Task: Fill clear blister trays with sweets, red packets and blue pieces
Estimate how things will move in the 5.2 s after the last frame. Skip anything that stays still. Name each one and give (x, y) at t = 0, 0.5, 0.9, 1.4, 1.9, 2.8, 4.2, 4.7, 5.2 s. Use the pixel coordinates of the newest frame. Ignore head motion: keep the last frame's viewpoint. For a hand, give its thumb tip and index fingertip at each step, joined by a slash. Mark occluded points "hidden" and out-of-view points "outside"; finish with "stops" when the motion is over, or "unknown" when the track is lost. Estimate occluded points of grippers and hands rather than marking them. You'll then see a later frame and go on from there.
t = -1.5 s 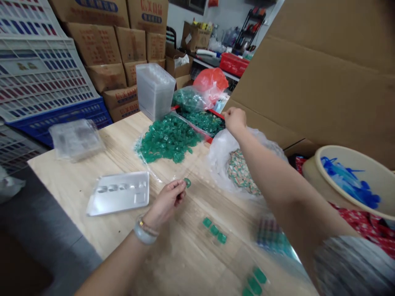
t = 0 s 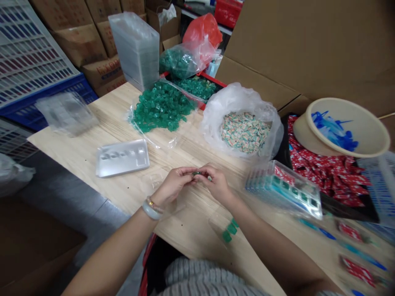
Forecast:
green wrapped sweet: (196, 173) (194, 165) (193, 165) (192, 168) stops
left hand: (198, 176)/(200, 170) (199, 166)/(198, 166) (183, 162)/(187, 164) (179, 163)/(180, 159) (165, 127)/(165, 131) (147, 92)/(149, 92) (154, 164)/(154, 172) (143, 186)/(144, 178) (146, 187)/(146, 180)
right hand: (196, 176)/(195, 174) (197, 170)/(190, 162) (195, 167)/(192, 166) (192, 173)/(191, 163) (189, 155)/(190, 149) (175, 97)/(171, 94) (158, 174)/(153, 169) (155, 180)/(153, 180) (157, 181)/(152, 177)

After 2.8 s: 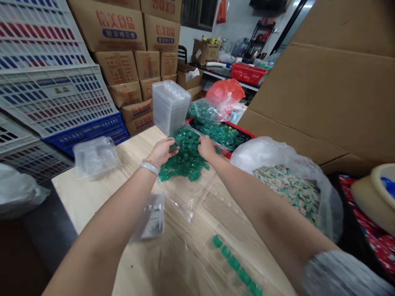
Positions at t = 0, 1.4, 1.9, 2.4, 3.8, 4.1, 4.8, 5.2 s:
green wrapped sweet: hidden hidden (149, 273) (154, 275) (171, 262) (174, 267) (172, 278) (174, 274)
left hand: (175, 142)/(177, 141) (177, 253)/(174, 263) (155, 282)/(157, 261) (159, 287)/(159, 265) (170, 264)/(168, 255) (171, 266)/(171, 252) outside/(173, 279) (174, 285)/(180, 270)
right hand: (201, 145)/(197, 141) (179, 266)/(173, 255) (171, 264)/(167, 259) (173, 264)/(166, 253) (245, 125)/(246, 125) (186, 239)/(182, 230) (180, 279)/(172, 271) (184, 276)/(184, 278)

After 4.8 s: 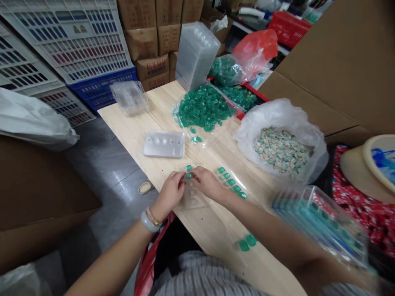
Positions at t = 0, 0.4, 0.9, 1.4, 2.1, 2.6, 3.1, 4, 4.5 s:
green wrapped sweet: hidden hidden hidden (206, 129) (210, 121) (241, 112) (229, 183) (193, 189) (190, 183)
green wrapped sweet: hidden hidden hidden hidden hidden (204, 135) (204, 138) (197, 171) (192, 193)
left hand: (185, 182)/(191, 173) (190, 177)/(193, 174) (198, 144)/(199, 144) (209, 133)/(204, 131) (212, 122)/(213, 123) (202, 122)/(204, 124) (201, 140)/(205, 140) (194, 189)/(195, 193) (184, 197)/(191, 190)
right hand: (193, 177)/(188, 174) (196, 178)/(194, 180) (260, 107)/(258, 108) (247, 102)/(241, 93) (208, 119)/(210, 119) (240, 116)/(243, 115) (232, 186)/(226, 181) (198, 194)/(193, 189) (189, 196)/(187, 194)

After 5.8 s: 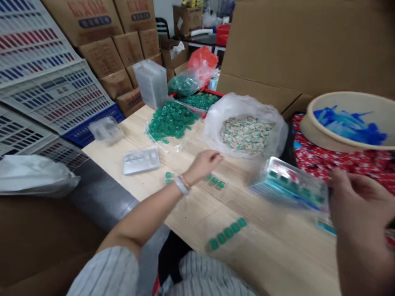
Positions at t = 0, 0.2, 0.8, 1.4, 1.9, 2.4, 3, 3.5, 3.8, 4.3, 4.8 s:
green wrapped sweet: hidden hidden hidden (167, 136) (169, 137) (171, 189) (163, 205) stops
green wrapped sweet: hidden hidden hidden hidden hidden hidden (158, 177) (183, 175) (181, 170) (218, 152) (213, 163)
clear blister tray: (211, 186) (211, 186) (211, 186) (211, 186) (211, 186) (211, 186) (211, 186) (211, 186) (211, 186) (208, 189) (210, 196)
left hand: (221, 155)/(221, 154) (160, 137)/(163, 136) (164, 141)/(167, 143) (169, 139)/(169, 138) (168, 138)/(167, 144) (164, 131)/(168, 128) (165, 176)/(164, 176) (187, 178)/(183, 183) (172, 178)/(176, 178) (198, 175)/(200, 166) (197, 181)/(200, 171)
right hand: (322, 172)/(316, 170) (206, 147)/(202, 142) (172, 140)/(174, 137) (167, 135)/(169, 134) (170, 141)/(170, 138) (173, 190)/(172, 188) (176, 196)/(176, 191) (184, 177)/(183, 173) (184, 169)/(184, 167) (217, 152)/(217, 149) (214, 165)/(209, 163)

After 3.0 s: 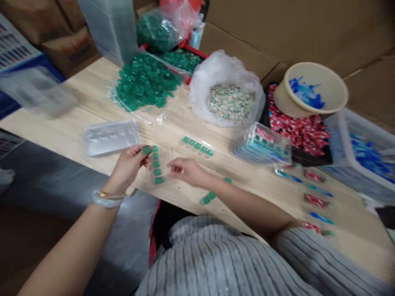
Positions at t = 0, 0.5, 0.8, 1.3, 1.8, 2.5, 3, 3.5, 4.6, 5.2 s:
green wrapped sweet: (147, 150) (178, 145) (172, 142) (209, 121) (202, 133) (204, 130) hidden hidden hidden hidden
green wrapped sweet: hidden hidden hidden hidden hidden hidden hidden (150, 102) (199, 131) hidden
clear blister tray: (196, 153) (196, 153) (196, 153) (199, 160) (202, 166) stops
left hand: (155, 148)/(154, 149) (183, 147)/(179, 154) (164, 151)/(167, 150) (190, 146)/(190, 137) (190, 152)/(191, 142) (160, 115)/(159, 118) (127, 86)/(130, 93) (134, 99)/(137, 97) (186, 128)/(189, 126) (195, 124)/(193, 134)
right hand: (170, 169)/(169, 164) (178, 148)/(177, 144) (176, 140)/(175, 138) (208, 121)/(207, 118) (203, 136)/(199, 134) (203, 132)/(201, 126) (153, 98)/(148, 98) (149, 106)/(146, 101) (199, 132)/(196, 131) (194, 124)/(192, 125)

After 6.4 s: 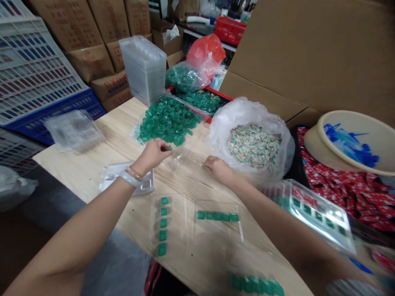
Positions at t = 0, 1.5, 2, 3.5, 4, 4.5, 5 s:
clear blister tray: (254, 276) (254, 276) (254, 276) (254, 276) (254, 276) (254, 276) (260, 291)
left hand: (174, 154)/(171, 155) (175, 119)/(171, 110) (155, 113)/(157, 112) (162, 123)/(165, 122) (163, 113)/(169, 119) (173, 151)/(202, 154) outside/(252, 286)
right hand: (207, 167)/(204, 171) (186, 122)/(184, 121) (176, 116)/(173, 112) (197, 172)/(197, 166) (177, 119)/(173, 109) (201, 159)/(201, 147) outside/(287, 279)

